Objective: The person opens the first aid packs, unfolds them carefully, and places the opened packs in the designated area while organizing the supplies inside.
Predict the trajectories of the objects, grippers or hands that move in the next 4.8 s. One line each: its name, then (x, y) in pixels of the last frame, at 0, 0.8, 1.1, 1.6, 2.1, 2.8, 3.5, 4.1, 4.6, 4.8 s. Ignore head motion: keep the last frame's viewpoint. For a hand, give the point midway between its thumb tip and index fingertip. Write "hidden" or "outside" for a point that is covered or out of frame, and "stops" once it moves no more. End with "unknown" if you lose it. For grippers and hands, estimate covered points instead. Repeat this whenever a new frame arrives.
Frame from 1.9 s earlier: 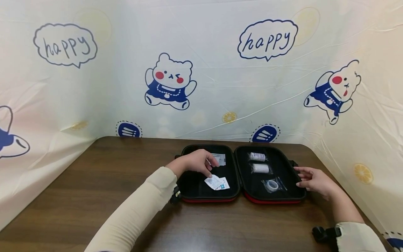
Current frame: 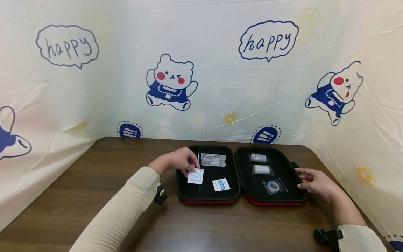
small white square wipe packet: (196, 176) (195, 177) (198, 177) (198, 176) (205, 175) (204, 176) (211, 176) stops
left hand: (191, 171) (189, 172) (193, 172) (190, 173) (194, 173) (195, 172) (194, 169) (198, 167) (211, 177) (215, 182)

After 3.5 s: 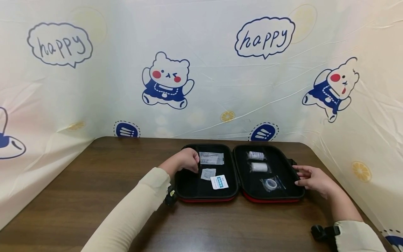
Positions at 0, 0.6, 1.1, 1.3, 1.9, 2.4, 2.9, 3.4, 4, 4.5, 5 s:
white wipe packet with blue label: (219, 182) (219, 182) (219, 182) (219, 182) (219, 185) (212, 179) (201, 180) (190, 184) (191, 186) (200, 186) (205, 187)
left hand: (191, 168) (196, 166) (208, 176) (212, 180) (212, 181) (202, 176) (191, 176) (181, 178) (183, 181) (190, 183) (194, 184)

